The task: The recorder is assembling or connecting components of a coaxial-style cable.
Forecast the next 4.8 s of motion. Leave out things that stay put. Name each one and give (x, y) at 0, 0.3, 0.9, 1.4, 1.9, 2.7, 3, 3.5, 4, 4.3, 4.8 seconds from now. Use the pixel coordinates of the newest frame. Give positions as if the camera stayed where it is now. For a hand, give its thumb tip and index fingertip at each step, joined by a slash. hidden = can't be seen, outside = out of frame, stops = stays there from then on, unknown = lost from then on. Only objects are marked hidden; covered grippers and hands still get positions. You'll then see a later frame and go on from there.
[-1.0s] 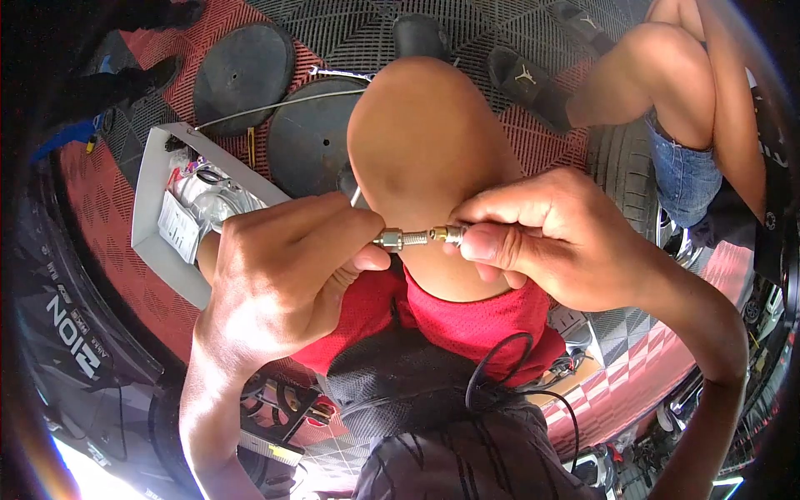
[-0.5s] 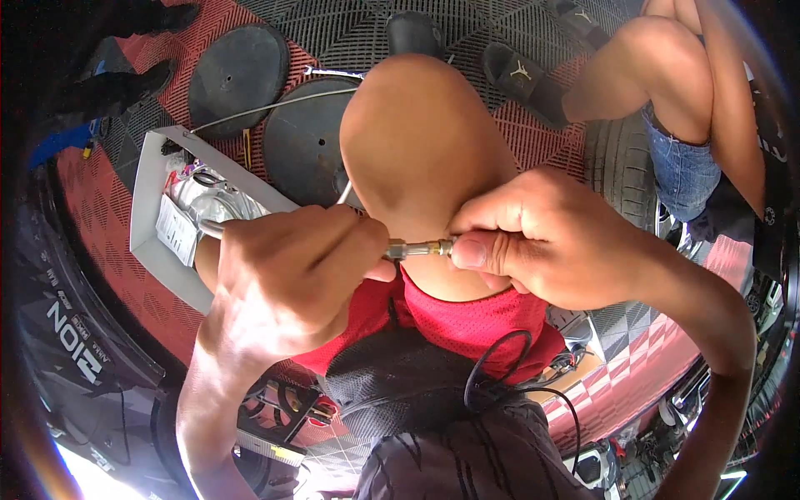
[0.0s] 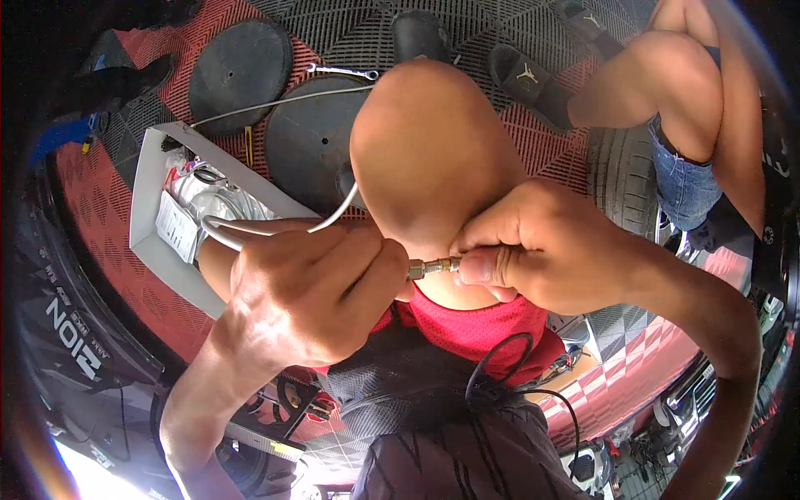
white cable with metal end nut: (225, 225) (229, 235) (230, 219) (233, 225) (242, 223) (249, 227) (250, 228) (250, 222) (265, 223) stops
left hand: (394, 277)/(380, 261) (392, 284)/(378, 265) (389, 278)/(383, 239) (405, 276)/(378, 244) (391, 273)/(380, 247) (394, 267)/(382, 243) (397, 273)/(391, 249) (402, 276)/(412, 239) (419, 286)/(414, 249) (417, 277)/(420, 238) (403, 278)/(408, 247)
right hand: (462, 269)/(472, 272) (465, 269)/(464, 263) (466, 265)/(472, 263) (468, 271)/(456, 269) (478, 251)/(447, 250) (477, 257)/(454, 256) (467, 269)/(448, 261) (462, 276)/(461, 268) (459, 279)/(452, 267) (467, 273)/(468, 268) (467, 261)/(454, 260)

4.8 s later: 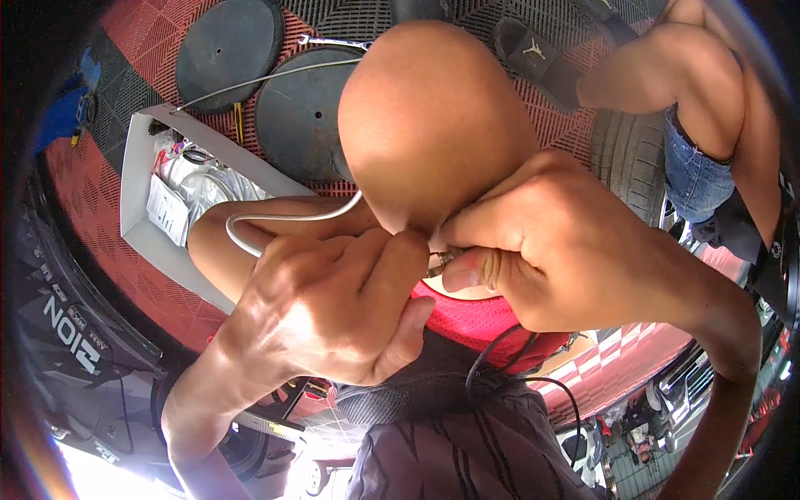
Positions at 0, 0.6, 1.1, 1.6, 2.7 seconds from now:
small metal connector fitting: (448, 257) (452, 258) (457, 260) (463, 267) (444, 260)
left hand: (406, 273)/(412, 239) (410, 275)/(417, 238) (439, 286)/(430, 249) (431, 288)/(431, 251) (432, 280)/(402, 251)
right hand: (477, 254)/(463, 254) (488, 261)/(465, 264) (482, 260)/(478, 261) (495, 256)/(470, 262) (469, 259)/(458, 271)

